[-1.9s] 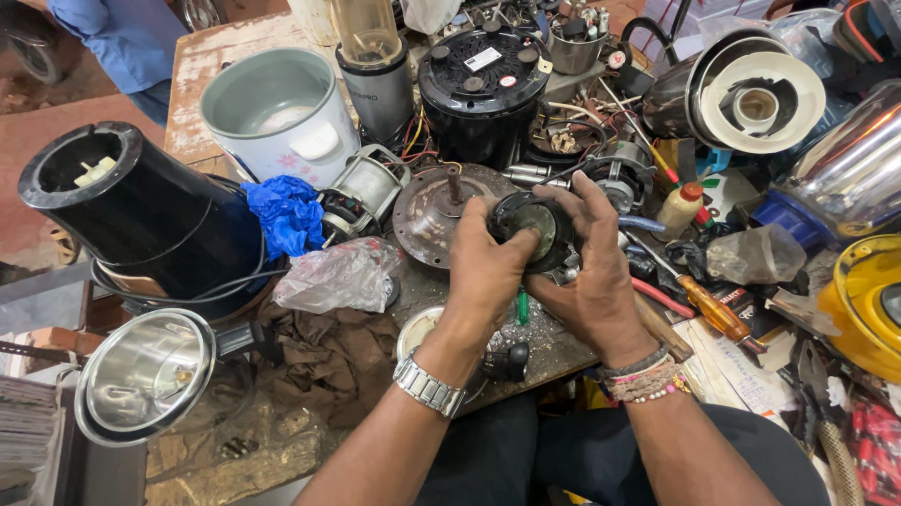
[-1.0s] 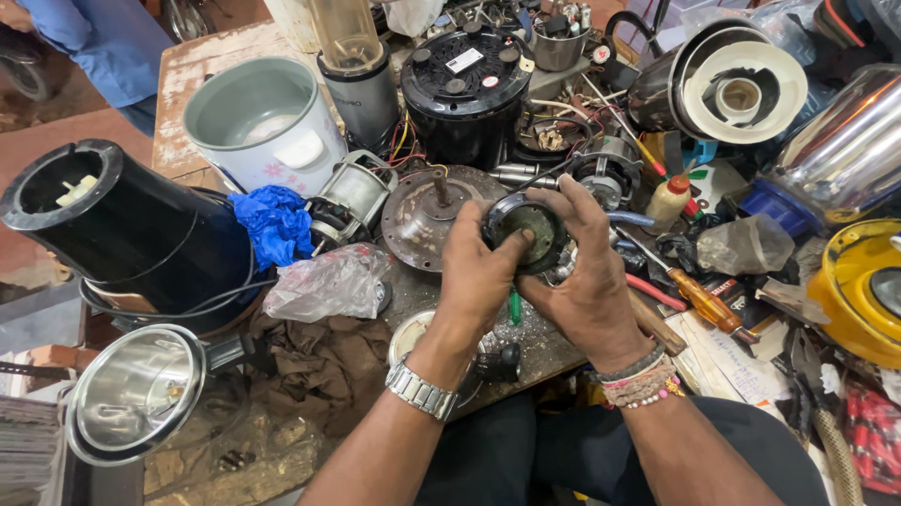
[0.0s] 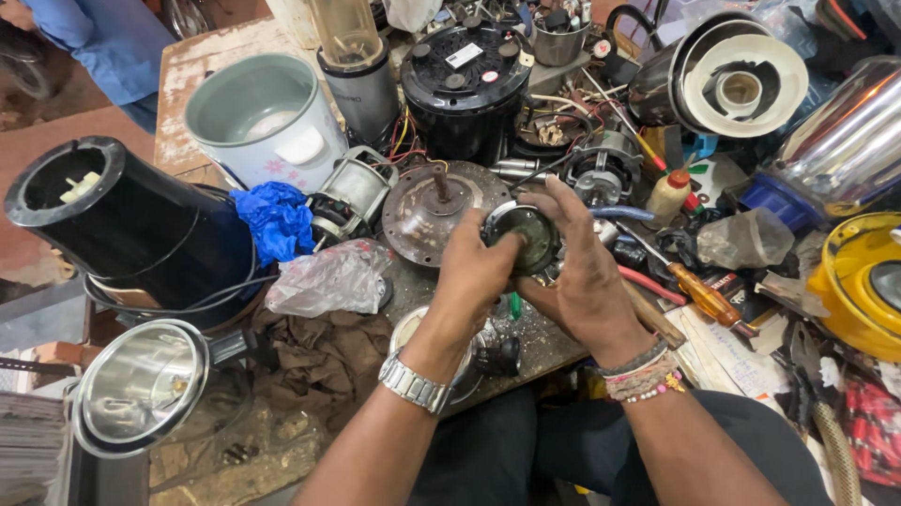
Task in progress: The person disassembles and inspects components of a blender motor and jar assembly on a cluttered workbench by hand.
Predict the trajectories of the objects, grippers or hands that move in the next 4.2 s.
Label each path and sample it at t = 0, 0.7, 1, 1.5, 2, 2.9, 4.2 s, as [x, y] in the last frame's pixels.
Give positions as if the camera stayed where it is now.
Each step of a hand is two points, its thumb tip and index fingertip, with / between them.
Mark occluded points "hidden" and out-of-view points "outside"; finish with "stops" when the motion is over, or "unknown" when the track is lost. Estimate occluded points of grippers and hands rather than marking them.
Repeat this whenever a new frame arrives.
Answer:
round dark jar base with brass bush: [520, 238] [518, 232] [535, 230] [489, 225] [398, 243] [403, 242] [410, 239]
left hand: [521, 236]/[510, 224] [506, 225]/[498, 216] [522, 230]/[514, 201] [480, 213]/[475, 193] [384, 225]/[382, 208] [389, 224]/[390, 212] [393, 223]/[390, 206]
right hand: [508, 283]/[552, 186] [539, 254]/[565, 188] [556, 239]/[557, 217] [547, 242]/[557, 210] [505, 301]/[485, 271] [523, 265]/[502, 239] [449, 317]/[455, 292]

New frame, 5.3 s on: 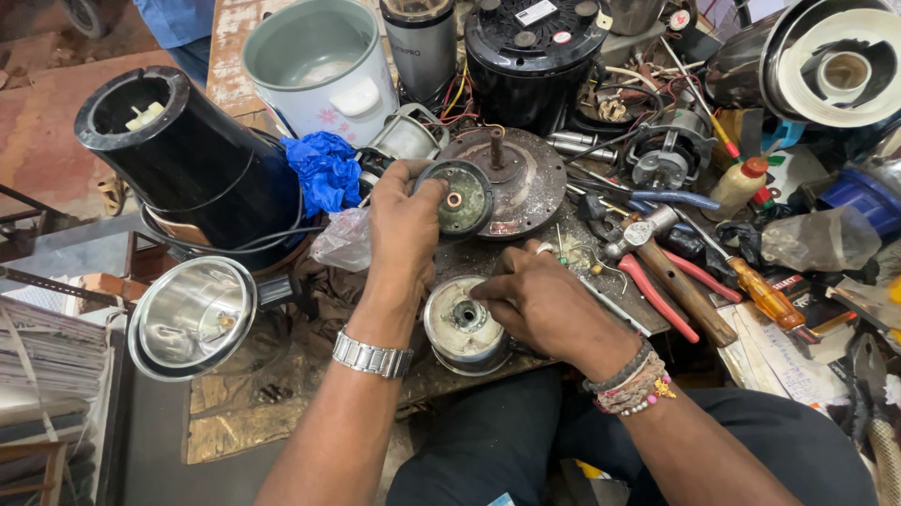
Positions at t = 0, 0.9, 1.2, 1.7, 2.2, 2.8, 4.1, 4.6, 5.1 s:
round dark jar base with brass bush: [453, 200] [476, 208] [501, 235] [550, 243] [534, 253] [519, 283] stops
small steel jar with black handle: [467, 323] [500, 314] [525, 296] [521, 316] [521, 316] [521, 316] [521, 316] [521, 316] [519, 306]
left hand: [441, 181]/[439, 162] [463, 189]/[462, 171] [496, 214]/[499, 198] [542, 222]/[539, 209] [545, 306]/[530, 194] [534, 320]/[498, 238] [479, 306]/[544, 248] [491, 334]/[552, 240] [541, 313]/[478, 225]
right hand: [490, 310]/[478, 294] [581, 324]/[584, 291] [595, 308]/[609, 251] [575, 244]/[580, 206] [555, 236]/[554, 216] [587, 243]/[596, 215] stops

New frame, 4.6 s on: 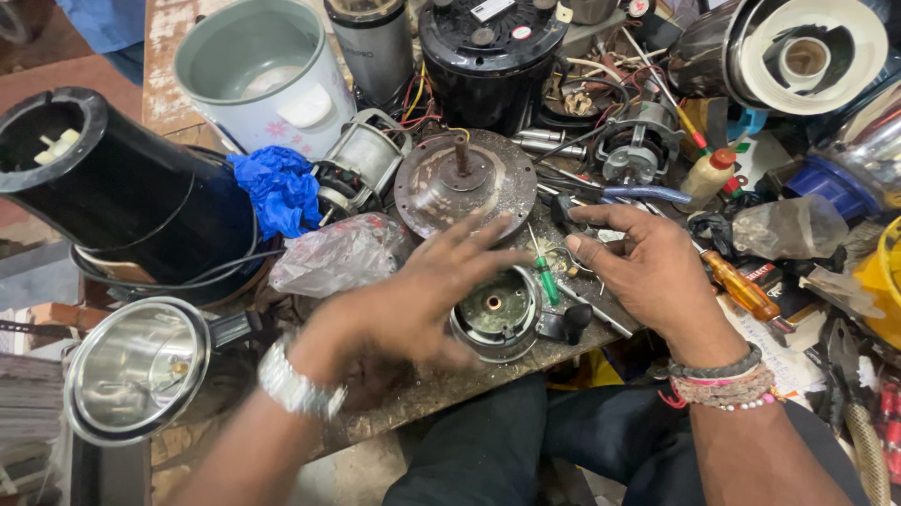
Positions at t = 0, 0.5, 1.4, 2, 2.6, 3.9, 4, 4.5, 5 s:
thin steel rod: [595, 309] [595, 309] [595, 309] hidden hidden [614, 231] [585, 232] [541, 253] [527, 261]
left hand: [471, 351]/[528, 249] [522, 327]/[450, 237] [518, 333]/[459, 243] [508, 341]/[480, 288] [500, 360]/[486, 292] [510, 343]/[481, 283] [510, 343]/[481, 280] [511, 343]/[482, 281] [513, 344]/[474, 289]
right hand: [570, 245]/[572, 220] [570, 245]/[574, 221] [562, 256]/[566, 226] [513, 335]/[520, 293] [512, 338]/[503, 299] [603, 230]/[614, 202] [595, 223]/[597, 209] [526, 261]/[519, 242] [508, 261]/[516, 246]

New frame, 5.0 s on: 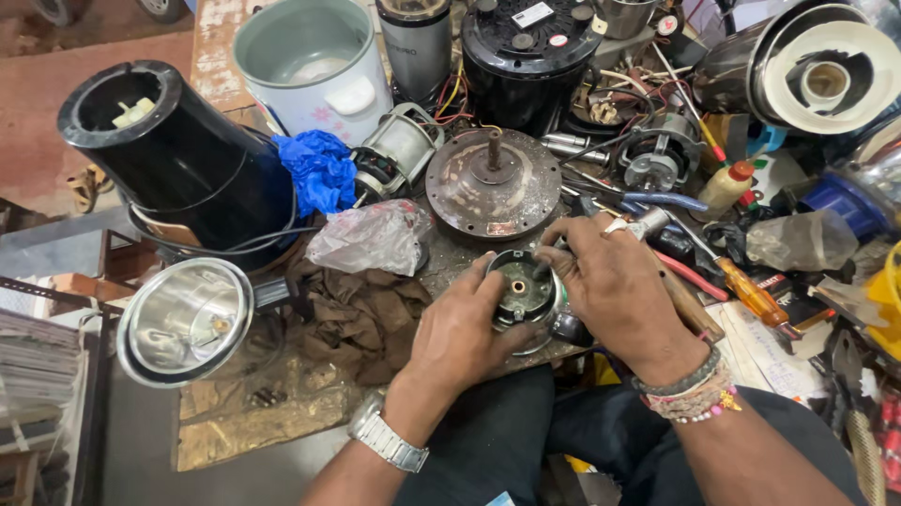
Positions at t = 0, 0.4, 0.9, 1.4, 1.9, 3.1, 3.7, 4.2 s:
thin steel rod: [558, 250] [550, 265] [542, 264] [550, 258] [562, 264] [522, 266] [541, 273] [560, 260]
left hand: [534, 332]/[500, 278] [534, 337]/[508, 269] [531, 333]/[505, 276] [526, 326]/[507, 283] [524, 327]/[509, 283] [527, 330]/[487, 242] [531, 329]/[488, 249] [528, 329]/[504, 272]
right hand: [539, 248]/[548, 236] [547, 269]/[545, 259] [531, 283]/[536, 263] [545, 260]/[551, 243] [535, 275]/[539, 256] [505, 275]/[516, 260] [519, 270]/[532, 256] [560, 248]/[573, 240]

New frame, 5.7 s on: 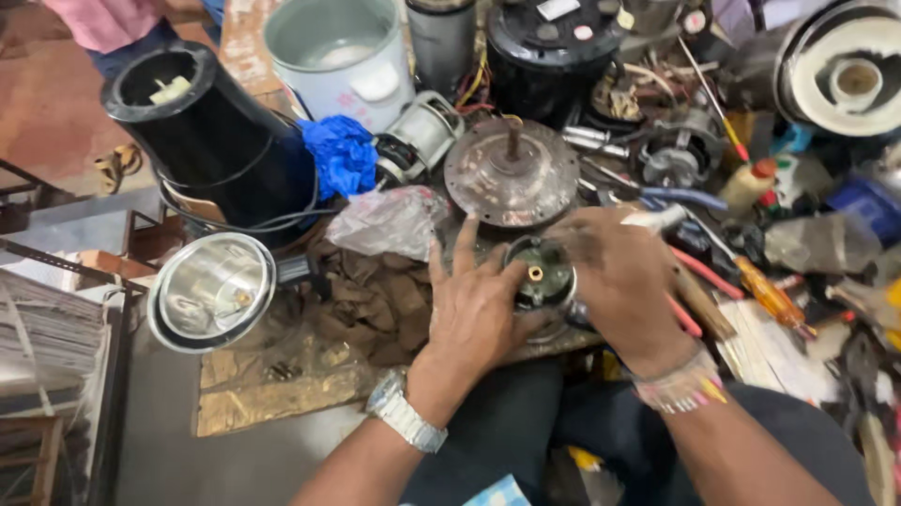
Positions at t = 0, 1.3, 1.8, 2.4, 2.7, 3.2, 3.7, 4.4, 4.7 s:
round dark jar base with brass bush: [535, 273] [529, 271] [537, 274] [541, 274] [497, 257] [520, 269] [541, 280] [526, 279] [523, 274]
small steel jar with black handle: [543, 306] [535, 303] [539, 299] [545, 301] [548, 293] [578, 273] [548, 304] [534, 300] [531, 298]
thin steel rod: [563, 239] [612, 220] [686, 201] [688, 203] [712, 194] [734, 193] [635, 229] [590, 252] [574, 260]
left hand: [544, 313]/[522, 265] [534, 328]/[512, 267] [517, 320]/[432, 209] [571, 312]/[537, 261] [535, 269]/[504, 236] [514, 222]/[574, 232] [519, 326]/[540, 271] [543, 321]/[535, 277] [547, 313]/[535, 273]
right hand: [551, 227]/[562, 219] [603, 220]/[617, 212] [693, 184]/[694, 185] [686, 180]/[691, 183] [717, 175]/[716, 180] [747, 168]/[745, 173] [622, 238]/[627, 221] [571, 271]/[561, 249] [640, 240]/[637, 215]

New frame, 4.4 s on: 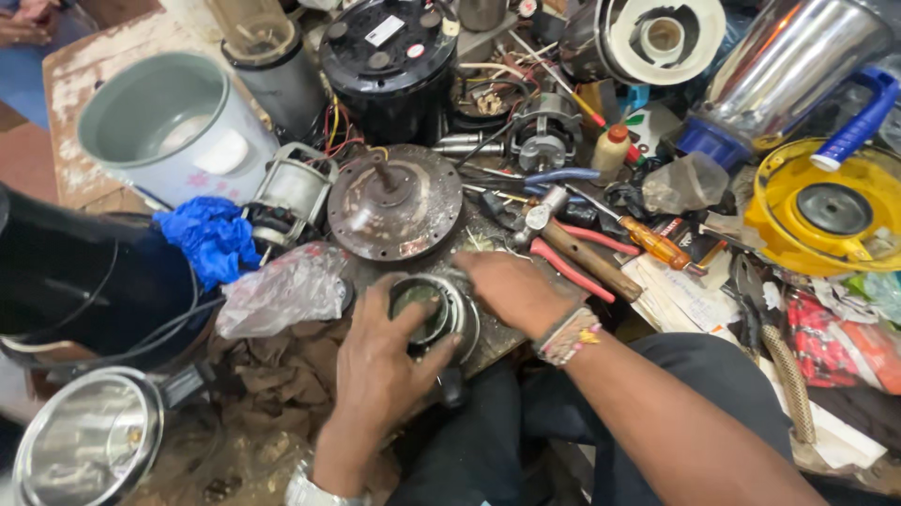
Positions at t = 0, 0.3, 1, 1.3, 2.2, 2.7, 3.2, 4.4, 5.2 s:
round dark jar base with brass bush: [422, 309] [418, 305] [425, 297] [422, 294] [407, 293] [419, 292] [411, 302] stops
small steel jar with black handle: [438, 326] [435, 325] [441, 318] [440, 314] [421, 310] [433, 312] [427, 326] stops
thick steel socket punch: [466, 139] [466, 139] [466, 139] [466, 139] [500, 135] [522, 132] [439, 247] [421, 264] [414, 254]
blue-handled pliers: [559, 176] [559, 176] [550, 177] [542, 191] stops
left hand: [452, 343]/[432, 304] [454, 335]/[430, 299] [459, 325]/[434, 290] [458, 324]/[434, 289] [445, 323]/[413, 286] [437, 337]/[401, 305] [427, 335]/[411, 297] stops
right hand: [476, 280]/[462, 261] [529, 232]/[521, 209] [572, 177]/[583, 164] [606, 152]/[610, 141] [462, 148]/[460, 134] [512, 135]/[525, 110] [421, 258]/[404, 203] [420, 268]/[399, 234] [404, 264]/[387, 229]

